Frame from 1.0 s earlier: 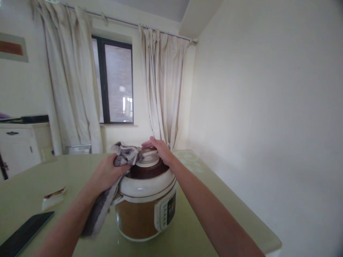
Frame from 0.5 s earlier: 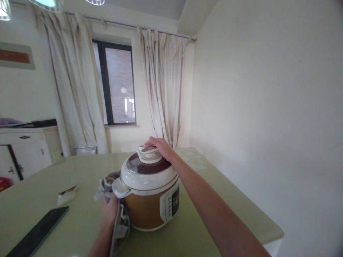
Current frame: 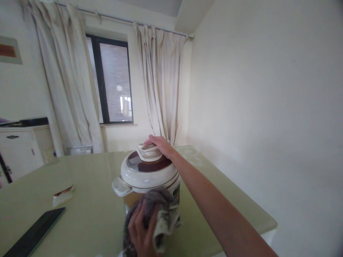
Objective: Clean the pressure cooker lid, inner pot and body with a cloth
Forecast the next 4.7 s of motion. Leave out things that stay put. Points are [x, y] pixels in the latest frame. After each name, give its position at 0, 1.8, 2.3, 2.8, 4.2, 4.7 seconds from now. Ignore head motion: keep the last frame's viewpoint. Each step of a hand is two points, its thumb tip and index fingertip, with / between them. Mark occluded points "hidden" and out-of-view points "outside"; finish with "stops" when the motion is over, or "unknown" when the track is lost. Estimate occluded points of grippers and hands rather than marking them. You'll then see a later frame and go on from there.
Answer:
gray patterned cloth: hidden hidden [160, 204] [146, 188] [153, 176] [155, 184]
right hand: [149, 135]/[144, 145] [149, 133]/[143, 146] [149, 134]/[143, 147] [150, 134]/[143, 147] [146, 154]/[143, 149] [140, 152]/[146, 150]

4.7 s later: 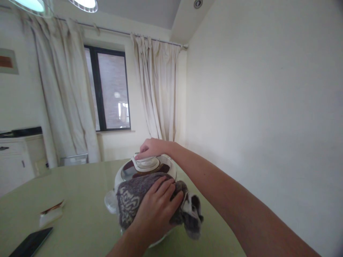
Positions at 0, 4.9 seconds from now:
gray patterned cloth: [153, 196] [120, 181]
left hand: [181, 217]/[184, 194] [134, 175]/[129, 171]
right hand: [136, 161]/[143, 158] [150, 141]/[141, 150]

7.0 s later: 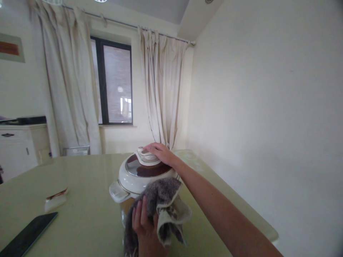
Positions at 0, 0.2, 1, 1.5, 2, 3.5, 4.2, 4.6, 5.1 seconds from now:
gray patterned cloth: [158, 207] [152, 188] [139, 184] [117, 171] [135, 174] hidden [166, 181] [186, 161] [171, 163]
left hand: [161, 226]/[162, 205] [161, 193]/[158, 178] [144, 185]/[144, 173] [129, 160]/[128, 159] [145, 174]/[140, 172] unknown
right hand: [146, 147]/[142, 151] [150, 142]/[144, 149] [153, 138]/[146, 147] [152, 140]/[146, 148] [151, 138]/[144, 145] [169, 143]/[161, 143] [198, 186]/[206, 150] [184, 174]/[194, 142] [169, 164]/[169, 148]

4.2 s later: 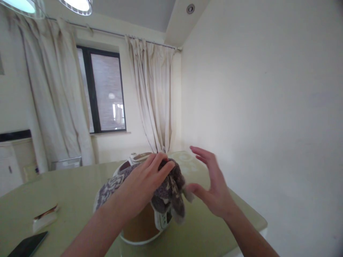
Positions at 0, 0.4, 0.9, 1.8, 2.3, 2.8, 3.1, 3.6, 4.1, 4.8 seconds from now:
gray patterned cloth: [156, 184] [174, 164] [164, 167] [169, 169] [164, 172] [162, 157] [162, 160] [163, 161] [158, 150] [157, 150]
left hand: [154, 178]/[176, 167] [163, 169]/[165, 147] [144, 155]/[144, 152] [147, 152]/[145, 156] [148, 151]/[149, 153] stops
right hand: [185, 185]/[191, 151] [172, 176]/[181, 144] [161, 167]/[161, 151] [166, 166]/[165, 155] [161, 171]/[162, 157] [158, 156]/[158, 149] [158, 156]/[159, 150] [160, 159]/[160, 151] [151, 149]/[154, 147] [151, 150]/[153, 148]

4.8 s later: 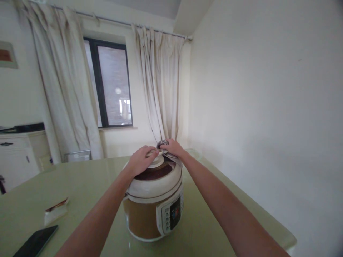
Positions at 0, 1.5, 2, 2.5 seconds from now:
gray patterned cloth: [166, 148] [180, 161] [185, 171] [179, 161]
right hand: [160, 148]/[162, 146] [178, 155]/[177, 153] [185, 167]/[185, 162] [175, 157]/[176, 152]

